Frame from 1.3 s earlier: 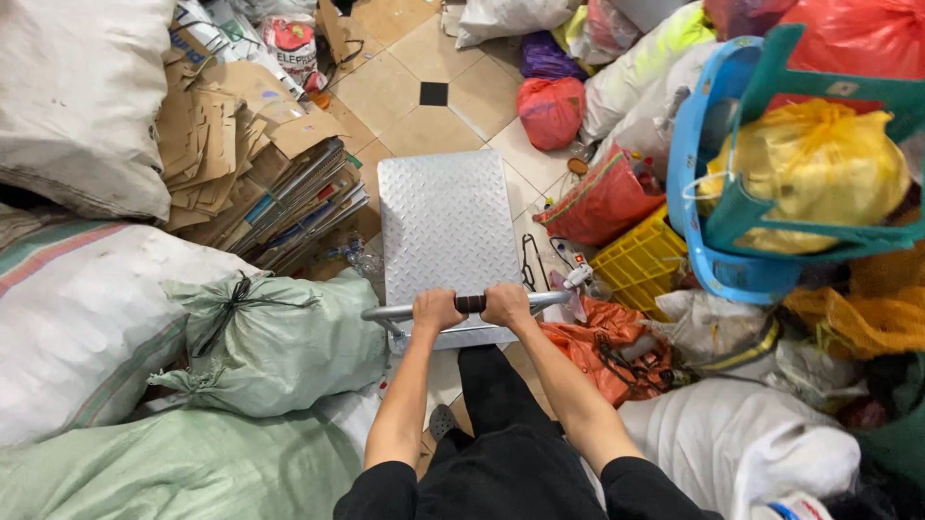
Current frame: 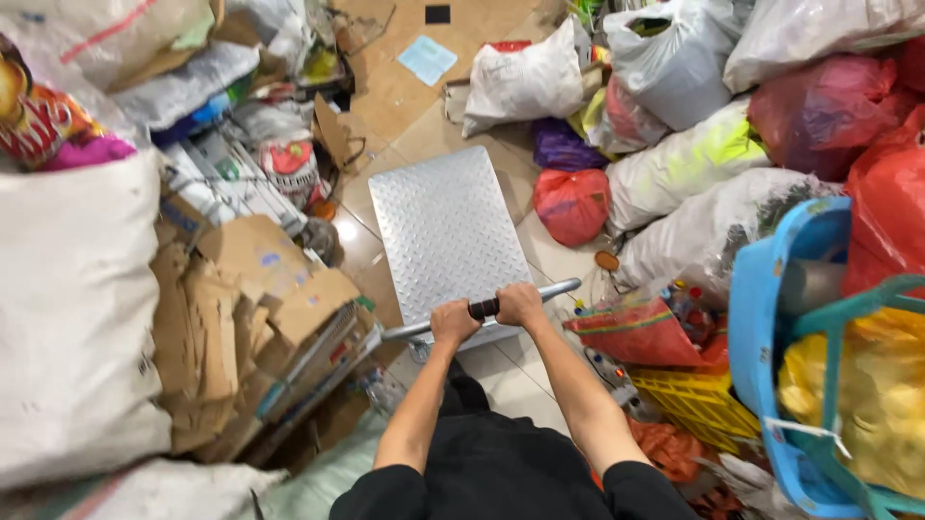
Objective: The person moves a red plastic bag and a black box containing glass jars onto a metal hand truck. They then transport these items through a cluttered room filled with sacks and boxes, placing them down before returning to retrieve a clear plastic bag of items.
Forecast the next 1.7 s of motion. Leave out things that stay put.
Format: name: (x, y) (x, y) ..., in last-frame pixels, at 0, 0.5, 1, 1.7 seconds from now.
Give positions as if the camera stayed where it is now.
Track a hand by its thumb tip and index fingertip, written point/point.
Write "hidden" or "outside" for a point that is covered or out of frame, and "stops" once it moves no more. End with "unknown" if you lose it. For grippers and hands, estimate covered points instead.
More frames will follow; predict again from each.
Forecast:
metal platform hand truck: (449, 243) (433, 186) (425, 136) (384, 71)
left hand: (480, 319)/(468, 312) (459, 257)/(445, 256) (444, 208)/(431, 206) (374, 146)/(359, 143)
right hand: (505, 311)/(505, 305) (480, 254)/(482, 247) (464, 203)/(466, 198) (393, 150)/(395, 146)

